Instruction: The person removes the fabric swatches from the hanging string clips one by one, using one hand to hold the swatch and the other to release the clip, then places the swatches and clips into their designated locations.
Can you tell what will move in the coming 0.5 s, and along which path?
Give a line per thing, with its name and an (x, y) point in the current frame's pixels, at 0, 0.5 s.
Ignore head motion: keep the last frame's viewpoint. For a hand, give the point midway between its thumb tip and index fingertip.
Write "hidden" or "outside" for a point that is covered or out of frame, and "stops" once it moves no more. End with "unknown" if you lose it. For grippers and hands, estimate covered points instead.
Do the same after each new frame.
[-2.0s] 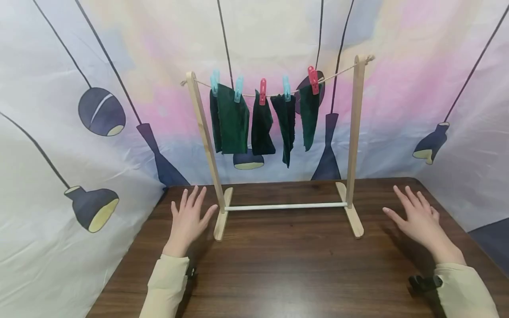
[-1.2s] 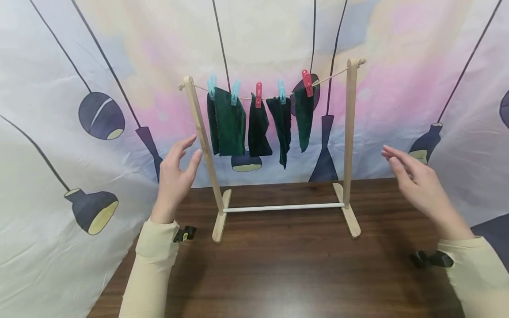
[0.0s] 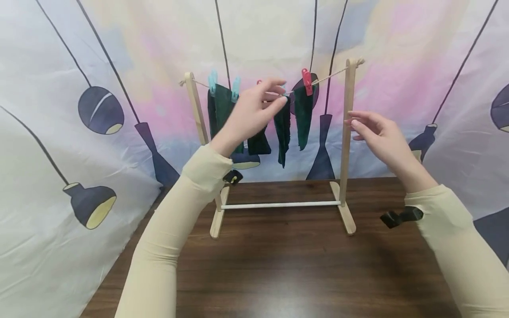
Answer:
left hand: (280, 90) (294, 81)
right hand: (344, 118) (322, 112)

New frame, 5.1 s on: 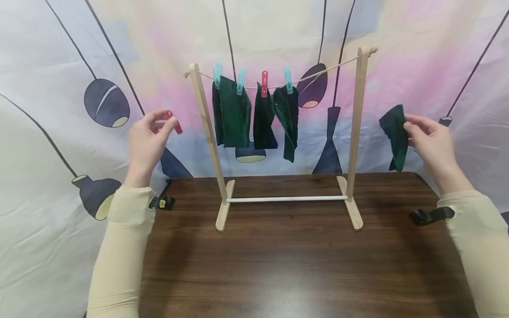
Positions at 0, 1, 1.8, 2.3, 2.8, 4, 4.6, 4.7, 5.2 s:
red clothespin: (175, 124) (203, 198) (208, 213) (212, 214) stops
narrow dark green fabric swatch: (395, 135) (372, 201) (367, 207) (364, 208) stops
left hand: (167, 114) (196, 191) (202, 207) (208, 209) (209, 212) (208, 206) (194, 186) (193, 182) (217, 174)
right hand: (398, 119) (368, 186) (366, 201) (359, 199) (353, 197) (351, 196) (362, 186) (363, 181) (348, 160)

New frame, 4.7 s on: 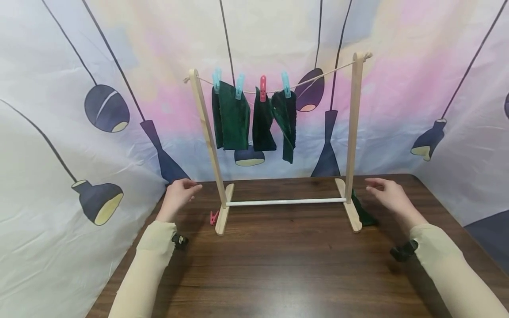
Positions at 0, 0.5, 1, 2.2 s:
left hand: (193, 185) (216, 177) (239, 146) (276, 78)
right hand: (361, 183) (346, 162) (332, 146) (300, 106)

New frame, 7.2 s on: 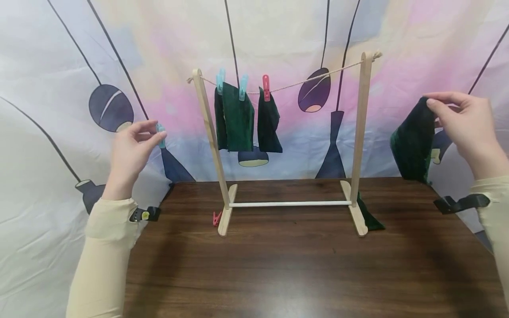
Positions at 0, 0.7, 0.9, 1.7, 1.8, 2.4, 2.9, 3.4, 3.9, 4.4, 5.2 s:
light blue clothespin: (161, 136) (173, 178) (175, 187) (192, 206) (193, 208) (198, 212) (200, 212) (203, 214) (205, 216) stops
wide dark green fabric swatch: (414, 142) (415, 173) (414, 181) (403, 205) (401, 207) (394, 206) (393, 208) stops
left hand: (155, 126) (168, 171) (170, 180) (184, 203) (185, 205) (190, 210) (192, 211) (195, 212) (198, 214) stops
right hand: (424, 96) (423, 138) (421, 148) (403, 176) (402, 177) (388, 184) (381, 196) (383, 202) stops

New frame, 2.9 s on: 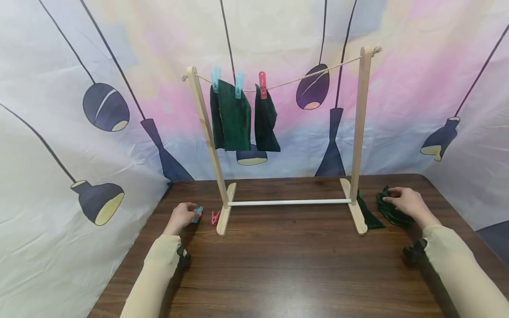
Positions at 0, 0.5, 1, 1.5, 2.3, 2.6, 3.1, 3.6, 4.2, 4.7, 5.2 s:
left hand: (191, 211) (194, 211) (196, 213) (198, 214) (199, 212) (199, 212) (199, 212) (187, 194) (185, 156) (202, 118) (229, 103)
right hand: (382, 194) (383, 200) (382, 203) (382, 203) (382, 203) (382, 204) (382, 204) (390, 183) (389, 144) (349, 119) (316, 110)

